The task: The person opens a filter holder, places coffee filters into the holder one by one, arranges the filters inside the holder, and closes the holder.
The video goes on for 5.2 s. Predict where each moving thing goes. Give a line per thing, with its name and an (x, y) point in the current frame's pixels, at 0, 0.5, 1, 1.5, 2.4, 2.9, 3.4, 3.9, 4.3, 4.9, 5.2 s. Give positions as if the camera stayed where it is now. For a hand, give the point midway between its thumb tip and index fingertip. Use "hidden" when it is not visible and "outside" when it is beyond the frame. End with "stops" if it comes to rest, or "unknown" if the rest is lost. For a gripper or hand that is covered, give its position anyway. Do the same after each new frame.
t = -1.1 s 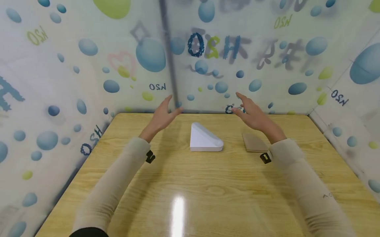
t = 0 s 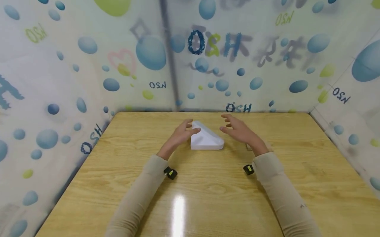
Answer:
left hand: (193, 124) (194, 129) (194, 130) (194, 130) (190, 131) (190, 128) (191, 128) (193, 131) (194, 136) (194, 143) (193, 145)
right hand: (218, 121) (212, 132) (211, 138) (210, 141) (210, 141) (208, 136) (207, 134) (205, 134) (204, 135) (204, 140) (201, 140)

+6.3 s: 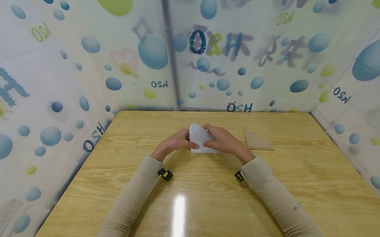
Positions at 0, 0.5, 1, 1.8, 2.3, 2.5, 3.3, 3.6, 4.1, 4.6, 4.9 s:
right hand: (199, 137) (202, 137) (204, 135) (205, 134) (205, 134) (205, 133) stops

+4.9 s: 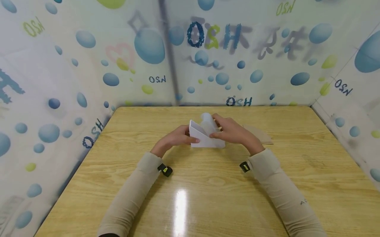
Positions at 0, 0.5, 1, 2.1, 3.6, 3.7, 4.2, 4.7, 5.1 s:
right hand: (206, 128) (206, 128) (206, 128) (208, 127) (224, 117) (225, 117) (231, 118) (236, 119) (239, 120)

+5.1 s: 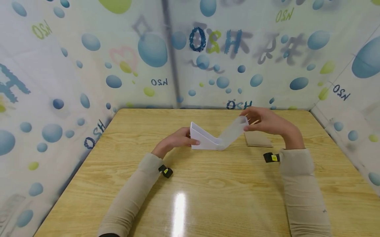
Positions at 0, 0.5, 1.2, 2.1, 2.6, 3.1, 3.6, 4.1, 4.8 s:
right hand: (239, 123) (243, 125) (244, 126) (252, 117) (255, 120) (259, 123) (258, 127) (259, 131) (257, 133)

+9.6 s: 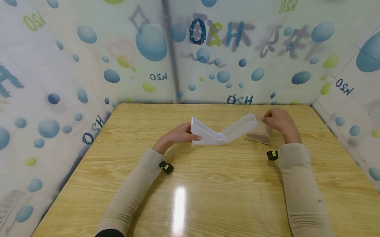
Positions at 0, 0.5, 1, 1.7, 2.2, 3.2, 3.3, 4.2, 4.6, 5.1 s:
brown paper coffee filter: (261, 126) (261, 113) (261, 107) (256, 104) (252, 102) (246, 100) (246, 100) (238, 106) (234, 107) (230, 110)
right hand: (261, 118) (262, 111) (263, 104) (260, 100) (257, 98) (252, 97) (251, 97) (242, 101) (239, 103) (235, 106)

